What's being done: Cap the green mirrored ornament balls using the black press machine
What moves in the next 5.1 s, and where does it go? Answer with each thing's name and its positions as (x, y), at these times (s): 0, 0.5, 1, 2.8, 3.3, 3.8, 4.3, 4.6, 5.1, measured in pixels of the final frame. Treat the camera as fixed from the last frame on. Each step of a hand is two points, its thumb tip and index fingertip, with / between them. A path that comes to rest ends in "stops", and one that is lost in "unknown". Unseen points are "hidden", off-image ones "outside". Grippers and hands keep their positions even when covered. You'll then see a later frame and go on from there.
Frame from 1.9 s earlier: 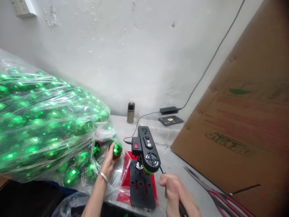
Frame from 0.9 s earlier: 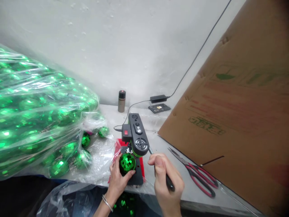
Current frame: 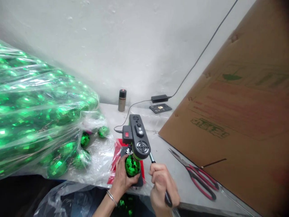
green mirrored ornament ball: (103, 132) (103, 132) (103, 132) (103, 132) (103, 134) (102, 136) (120, 163) (128, 166) (129, 167)
black press machine lever: (162, 184) (161, 183) (160, 183) (161, 178) (160, 178) (160, 178) (165, 177) (165, 180) (164, 180)
left hand: (135, 174)/(128, 156) (135, 174)/(128, 157) (135, 173)/(129, 157) (110, 149)/(108, 142) unknown
right hand: (157, 173)/(151, 185) (157, 175)/(151, 188) (160, 174)/(152, 189) (158, 165)/(151, 178) (155, 167)/(149, 179) (157, 168)/(150, 179) (160, 161)/(153, 178) stops

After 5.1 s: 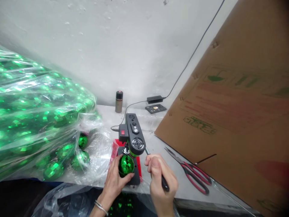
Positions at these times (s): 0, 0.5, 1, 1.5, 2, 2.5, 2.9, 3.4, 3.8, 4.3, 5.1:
green mirrored ornament ball: (126, 165) (121, 162) (127, 165) (131, 165) (131, 166) (131, 167) (131, 167) (132, 167) (132, 166) (134, 166) hidden
black press machine lever: (158, 173) (159, 174) (158, 174) (160, 175) (158, 177) (157, 180) (157, 180) (156, 179) (155, 178) (154, 179) hidden
left hand: (129, 172)/(122, 155) (121, 164)/(116, 153) (129, 169)/(121, 155) (134, 169)/(126, 153) (134, 172)/(127, 155) stops
right hand: (153, 158)/(148, 173) (154, 159)/(150, 175) (153, 161)/(149, 175) (154, 161)/(148, 174) (153, 165)/(146, 176) (154, 171)/(146, 181) (154, 171)/(146, 183) (154, 170)/(147, 184) (157, 168)/(147, 184) (154, 173)/(144, 185) unknown

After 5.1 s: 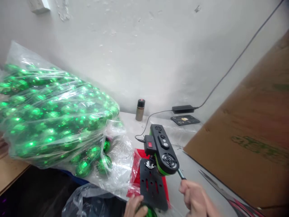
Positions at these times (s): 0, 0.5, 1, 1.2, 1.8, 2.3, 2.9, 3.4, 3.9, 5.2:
green mirrored ornament ball: (107, 145) (115, 150) (123, 155) (135, 171) (154, 184) (154, 184) (155, 185) (155, 184) (155, 184) hidden
black press machine lever: hidden hidden (196, 201) (201, 204) (201, 208) (196, 208) (194, 207) (193, 207) hidden hidden

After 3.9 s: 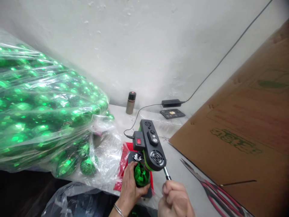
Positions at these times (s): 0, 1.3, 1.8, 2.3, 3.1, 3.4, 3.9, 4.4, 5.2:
green mirrored ornament ball: hidden hidden hidden (117, 157) (135, 173) (139, 176) (127, 168) (135, 170) (136, 171)
black press machine lever: hidden hidden hidden (180, 192) (187, 200) stops
clear plastic bag of green ornaments: (46, 113) (29, 108) (43, 111) (61, 116) stops
left hand: (143, 184)/(135, 163) (107, 132)/(105, 130) unknown

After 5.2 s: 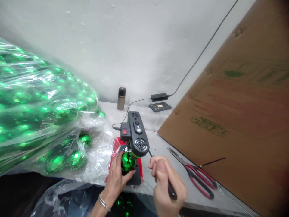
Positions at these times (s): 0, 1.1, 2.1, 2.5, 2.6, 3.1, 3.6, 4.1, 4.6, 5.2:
green mirrored ornament ball: (85, 142) (85, 142) (85, 142) (85, 142) (85, 142) (85, 142) (85, 142) (85, 142) (95, 142) (120, 157)
black press machine lever: (164, 179) (165, 179) (159, 181) (158, 182) (159, 183) (152, 185) (164, 175) (158, 175) (158, 177) (164, 176)
left hand: (130, 169)/(123, 151) (133, 169)/(126, 153) (134, 173)/(127, 155) (134, 173)/(127, 155) (134, 173)/(127, 155) (134, 170)/(127, 154) (134, 172)/(125, 155) (100, 151)/(101, 145) (99, 141)/(94, 136) (118, 154)/(114, 150)
right hand: (159, 161)/(151, 177) (158, 163)/(152, 178) (157, 173)/(149, 186) (156, 174)/(148, 185) (156, 174)/(148, 185) (152, 178)/(143, 187) (161, 159)/(153, 178) (155, 163)/(148, 177) (155, 166)/(149, 183) (160, 158)/(153, 178)

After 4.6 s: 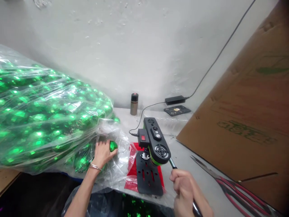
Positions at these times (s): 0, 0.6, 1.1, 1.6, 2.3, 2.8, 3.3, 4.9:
green mirrored ornament ball: (112, 147) (138, 165) (150, 174) (151, 175) (151, 174) (151, 174) (151, 174) hidden
black press machine lever: (185, 189) (193, 188) (192, 191) (192, 193) (187, 192) (186, 195) (186, 197) (184, 185)
clear plastic bag of green ornaments: (51, 117) (51, 117) (51, 117) (51, 117) (51, 117) (51, 117) (51, 117) (44, 116)
left hand: (116, 147)/(111, 142) (136, 161)/(131, 157) (149, 180)/(140, 163) (155, 182)/(145, 162) (154, 183)/(145, 164) (154, 182)/(145, 163) (154, 182)/(145, 163) (113, 133)/(111, 131)
right hand: (179, 176)/(175, 195) (186, 167)/(180, 189) (183, 173)/(178, 189) (183, 176)/(178, 191) (183, 183)/(174, 198) (185, 186)/(175, 199) (183, 186)/(174, 200) (180, 172)/(177, 192)

